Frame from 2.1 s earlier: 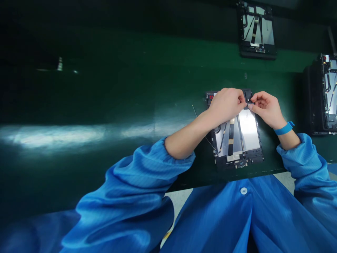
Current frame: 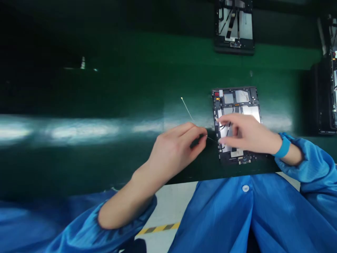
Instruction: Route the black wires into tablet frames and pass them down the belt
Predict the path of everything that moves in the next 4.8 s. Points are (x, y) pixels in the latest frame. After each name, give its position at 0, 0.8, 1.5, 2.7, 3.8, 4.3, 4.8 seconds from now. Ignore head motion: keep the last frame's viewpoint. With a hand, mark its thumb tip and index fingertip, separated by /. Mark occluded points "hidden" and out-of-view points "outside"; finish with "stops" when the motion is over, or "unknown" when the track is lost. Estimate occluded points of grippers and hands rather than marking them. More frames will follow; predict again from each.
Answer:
left hand: (204, 139)/(207, 142) (222, 144)/(214, 123) (219, 131)/(209, 118) (216, 120)/(208, 109) (223, 108)/(207, 101) (217, 123)/(210, 110) (217, 124)/(210, 111)
right hand: (223, 134)/(220, 127) (218, 128)/(215, 132) (220, 118)/(215, 124) (220, 100)/(212, 93) (225, 102)/(216, 96) (257, 117)/(259, 104) (257, 121)/(259, 108)

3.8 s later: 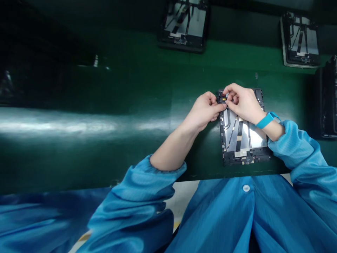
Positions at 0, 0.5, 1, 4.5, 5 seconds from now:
open black tablet frame: hidden hidden hidden (256, 114) (245, 135)
left hand: (228, 108)/(213, 101) (222, 122)/(216, 110) (221, 124)/(216, 111) (245, 127)/(234, 117) (231, 123)/(228, 119)
right hand: (230, 102)/(222, 96) (262, 119)/(264, 106) (262, 123)/(263, 110) unknown

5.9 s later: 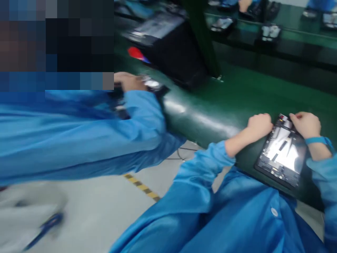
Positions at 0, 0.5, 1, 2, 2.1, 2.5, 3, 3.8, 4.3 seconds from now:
left hand: (267, 123)/(265, 123) (269, 123)/(270, 122) (269, 127)/(269, 127) (267, 128)/(269, 127) (268, 129)/(269, 128) (268, 129)/(268, 127) (268, 127)/(267, 128) (281, 134)/(275, 132) (289, 135)/(287, 133)
right hand: (291, 116)/(292, 120) (291, 125)/(292, 125) (286, 130)/(285, 131) (286, 137)/(286, 139) (287, 136)/(286, 139) (287, 136)/(286, 139) (288, 138)/(288, 140) (297, 133)/(294, 133) (304, 138)/(307, 138)

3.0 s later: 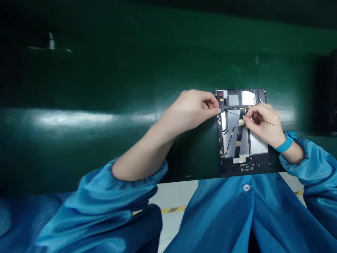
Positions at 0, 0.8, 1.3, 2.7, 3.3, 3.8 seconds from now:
left hand: (217, 110)/(216, 112) (237, 114)/(230, 113) (247, 113)/(245, 109) (258, 106)/(259, 109) (255, 103)/(257, 107) (256, 101)/(259, 104)
right hand: (247, 116)/(247, 121) (257, 105)/(253, 106) (266, 108)/(270, 107) (269, 108)/(276, 106) (262, 108)/(267, 103) (261, 108)/(268, 103)

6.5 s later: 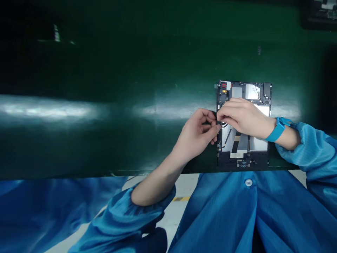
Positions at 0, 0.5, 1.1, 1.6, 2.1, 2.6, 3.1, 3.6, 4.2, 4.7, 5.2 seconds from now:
open black tablet frame: (244, 125) (244, 125) (244, 125) (244, 125) (244, 125) (244, 125) (242, 129) (218, 119) (16, 71) stops
open black tablet frame: (321, 12) (321, 12) (321, 12) (321, 12) (321, 12) (321, 12) (321, 12) (321, 12) (321, 12) outside (253, 56)
left hand: (223, 127)/(213, 121) (221, 128)/(215, 116) (219, 122)/(216, 110) (220, 120)/(215, 108) (220, 117)/(215, 103) (223, 104)/(214, 96) (226, 98)/(219, 97) (203, 104)/(197, 84) (196, 32)/(189, 21) outside (220, 94)/(212, 96)
right hand: (221, 116)/(218, 124) (225, 107)/(220, 113) (225, 104)/(219, 109) (228, 99)/(221, 102) (227, 100)/(221, 100) (232, 100)/(224, 98) (250, 96)/(245, 87) (252, 121)/(250, 110) (249, 114)/(246, 113) (246, 112)/(241, 111) (276, 96)/(278, 89)

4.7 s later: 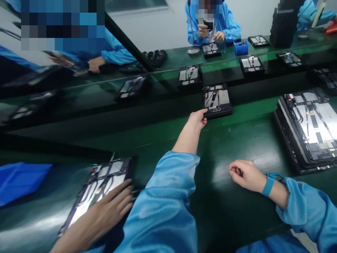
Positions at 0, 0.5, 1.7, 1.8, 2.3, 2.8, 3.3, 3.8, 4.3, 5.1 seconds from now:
open black tablet frame: (217, 100) (210, 152) (224, 185) stops
left hand: (209, 109)/(205, 111) (206, 168)/(202, 170) (201, 174)/(201, 172) (204, 171)/(203, 169) (206, 172)/(201, 169) (205, 173)/(201, 171) (204, 167)/(203, 170) (205, 163)/(203, 168) (215, 177)/(216, 172) (222, 173)/(219, 173)
right hand: (232, 173)/(228, 174) (248, 154)/(247, 149) (223, 163)/(219, 165) (223, 167)/(219, 168) (222, 171)/(218, 173) (223, 171)/(218, 173) (226, 172)/(219, 172) (230, 167)/(224, 165) (233, 162)/(227, 165) (242, 159)/(240, 156)

